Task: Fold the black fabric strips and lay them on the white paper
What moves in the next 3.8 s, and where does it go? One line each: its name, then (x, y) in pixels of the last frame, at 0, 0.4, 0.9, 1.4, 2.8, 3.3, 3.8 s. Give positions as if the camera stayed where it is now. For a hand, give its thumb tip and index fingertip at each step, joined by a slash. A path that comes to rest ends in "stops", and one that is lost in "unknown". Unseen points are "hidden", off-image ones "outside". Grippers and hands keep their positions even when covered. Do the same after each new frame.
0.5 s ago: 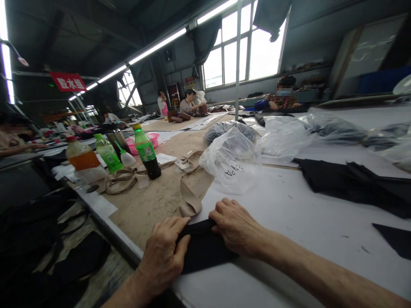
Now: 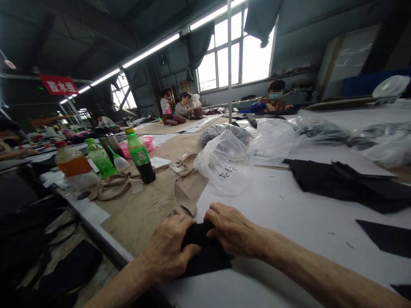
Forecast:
stack of folded black fabric strips: (202, 252) (214, 255) hidden hidden hidden hidden hidden
left hand: (194, 246)/(197, 230) (196, 238)/(194, 242) (268, 253)/(260, 249) (368, 302)/outside outside outside outside
right hand: (213, 233)/(206, 228) (224, 210)/(217, 202) (292, 245)/(289, 227) outside/(368, 300) outside outside outside

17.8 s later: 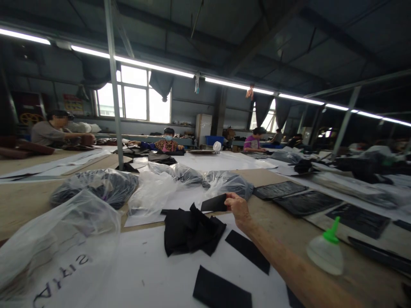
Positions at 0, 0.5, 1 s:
black fabric strip: (215, 204) (220, 237) outside
right hand: (217, 197)/(218, 195) (241, 227)/(232, 218) outside

